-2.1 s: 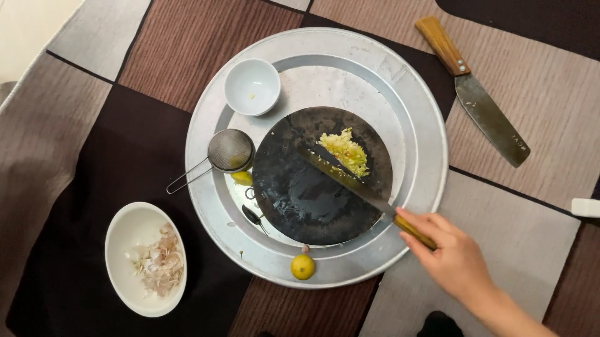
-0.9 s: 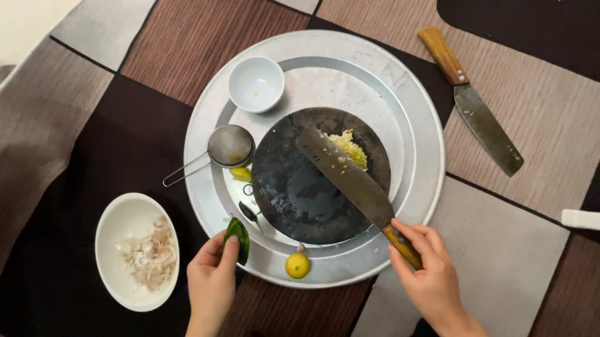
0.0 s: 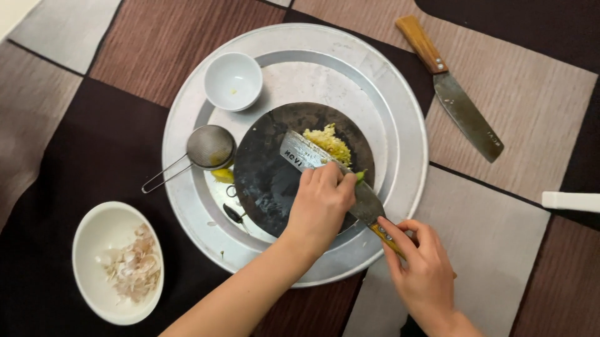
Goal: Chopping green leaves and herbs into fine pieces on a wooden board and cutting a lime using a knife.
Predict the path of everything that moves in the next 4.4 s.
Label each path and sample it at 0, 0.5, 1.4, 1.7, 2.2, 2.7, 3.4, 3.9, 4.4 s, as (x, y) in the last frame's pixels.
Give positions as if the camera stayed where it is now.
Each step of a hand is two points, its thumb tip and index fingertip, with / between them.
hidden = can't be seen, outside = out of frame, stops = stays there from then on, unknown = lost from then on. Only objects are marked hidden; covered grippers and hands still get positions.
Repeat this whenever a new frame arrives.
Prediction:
long knife with wooden handle: (364, 201) (388, 210) (419, 224) (408, 211) (400, 214) (309, 213) (300, 223) (293, 224) (292, 224)
bunch of green leaves: (354, 177) (335, 151) (322, 175) (327, 172) (288, 201) (264, 219) (256, 212) (264, 204) (267, 204)
left hand: (340, 181)/(343, 192) (322, 153)/(321, 159) (310, 181)/(319, 176) (313, 179)/(325, 174) (286, 196)/(289, 193) (262, 217)/(265, 214) (256, 213)/(252, 211) (260, 221)/(257, 211) (257, 235)/(263, 232)
right hand: (387, 241)/(382, 220) (422, 253)/(414, 232) (480, 276)/(462, 242) (463, 257)/(450, 231) (427, 274)/(434, 249) (337, 246)/(327, 224) (332, 260)/(317, 233) (330, 265)/(316, 237) (334, 266)/(320, 237)

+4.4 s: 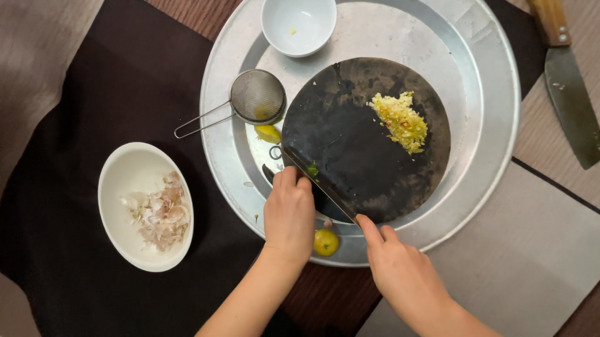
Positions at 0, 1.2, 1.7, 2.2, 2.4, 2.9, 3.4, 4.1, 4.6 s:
long knife with wooden handle: (334, 198) (406, 226) (422, 231) (332, 226) (371, 199) (338, 219) (319, 199) (356, 206) (371, 188)
bunch of green leaves: (309, 172) (302, 183) (305, 177) (222, 169) (202, 164) (219, 171) (210, 168) (267, 183) (326, 175)
left hand: (294, 203)/(302, 202) (309, 180)/(283, 171) (311, 180)/(296, 180) (222, 158)/(222, 162) (203, 153)/(197, 158) (222, 159)/(221, 167) (212, 157)/(210, 159) (270, 177)/(267, 174) (330, 172)/(326, 173)
right hand: (375, 251)/(363, 218) (420, 263)/(416, 232) (447, 290)/(444, 260) (381, 283)/(367, 247) (400, 254)/(393, 219) (377, 267)/(365, 230) (368, 243)/(343, 207) (373, 247)/(366, 247) (392, 233)/(383, 200)

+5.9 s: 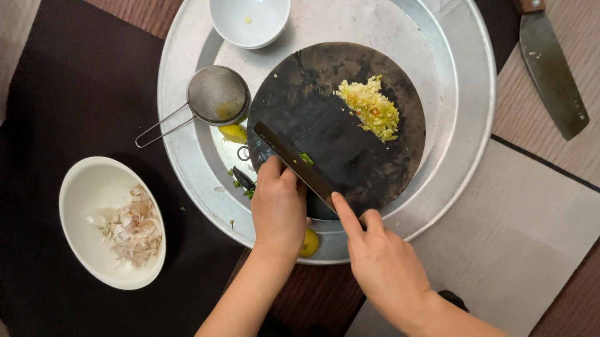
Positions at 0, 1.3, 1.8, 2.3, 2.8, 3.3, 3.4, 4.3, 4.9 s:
long knife with wooden handle: (311, 178) (310, 171) (309, 169) (313, 173) (302, 161) (308, 169) (303, 161) (302, 164) (297, 159)
left hand: (297, 182)/(298, 175) (305, 178)/(301, 176) (307, 172)/(297, 186) (305, 173)/(300, 180) (303, 172)/(297, 186) (303, 171)/(297, 184) (302, 172)/(296, 187) (303, 171)/(300, 176) (301, 170)/(297, 181)
right hand: (358, 241)/(338, 197) (360, 237)/(339, 192) (356, 230)/(337, 187) (370, 240)/(342, 194) (355, 220)/(331, 177) (367, 234)/(337, 187) (363, 225)/(330, 176) (369, 232)/(332, 181) (356, 216)/(328, 173)

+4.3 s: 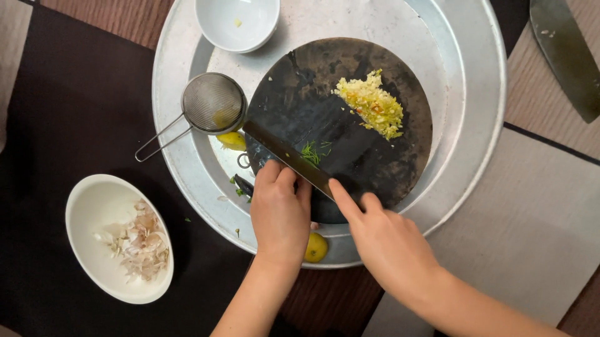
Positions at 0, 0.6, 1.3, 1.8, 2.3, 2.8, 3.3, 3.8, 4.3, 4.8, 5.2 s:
long knife with wooden handle: (304, 167) (298, 162) (298, 162) (298, 162) (305, 171) (313, 177) (311, 178) (303, 170) (292, 159) (296, 165) (309, 176)
left hand: (304, 175)/(301, 181) (303, 175)/(299, 186) (304, 176)/(298, 189) (302, 177)/(300, 187) (305, 174)/(304, 175) (303, 175)/(302, 173) (303, 176)/(301, 167) (303, 177)/(302, 172) stops
right hand: (377, 233)/(336, 182) (363, 217)/(330, 174) (368, 223)/(330, 176) (366, 221)/(330, 175) (380, 231)/(337, 181) (383, 240)/(349, 193) (383, 241)/(348, 194) (381, 234)/(338, 183) (363, 216)/(325, 172) (368, 220)/(328, 174) (381, 236)/(345, 190)

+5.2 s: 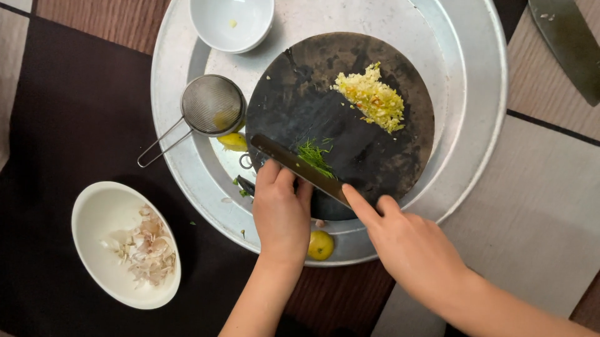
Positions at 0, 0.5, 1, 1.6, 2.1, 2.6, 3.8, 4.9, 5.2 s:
long knife with wooden handle: (313, 176) (316, 177) (309, 174) (310, 172) (298, 166) (292, 162) (291, 162) (289, 162) (315, 180)
right hand: (389, 233)/(350, 188) (391, 236)/(353, 190) (392, 233)/(347, 185) (393, 231)/(347, 184) (378, 219)/(333, 174) (372, 212)/(328, 170) (372, 212)/(329, 171) (367, 211)/(326, 170) (406, 236)/(355, 190)

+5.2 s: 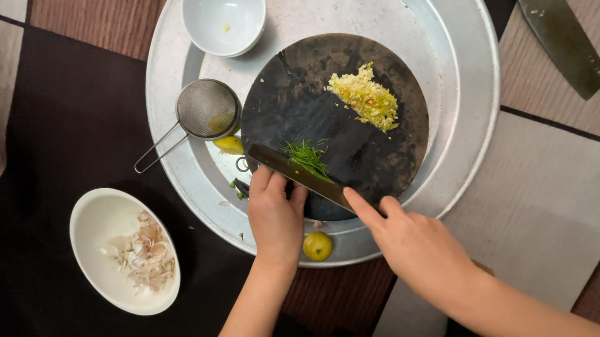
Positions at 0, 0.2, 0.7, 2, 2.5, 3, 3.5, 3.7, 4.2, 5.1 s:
long knife with wooden handle: (311, 181) (290, 166) (296, 171) (284, 166) (289, 168) (298, 173) (304, 175) (289, 167) (311, 173) (307, 177)
left hand: (297, 183)/(295, 177) (297, 179)/(293, 191) (297, 178)/(293, 189) (297, 180)/(295, 186) (295, 180)/(293, 189) (294, 179)/(291, 188) (296, 179)/(293, 188) (294, 179)/(291, 187) (293, 182)/(290, 186) (297, 180)/(292, 195)
right hand: (403, 234)/(351, 190) (372, 213)/(326, 173) (385, 220)/(333, 177) (367, 209)/(321, 170) (373, 213)/(327, 173) (385, 222)/(335, 180) (393, 223)/(340, 180) (367, 210)/(327, 173) (368, 224)/(344, 187) (390, 230)/(345, 186)

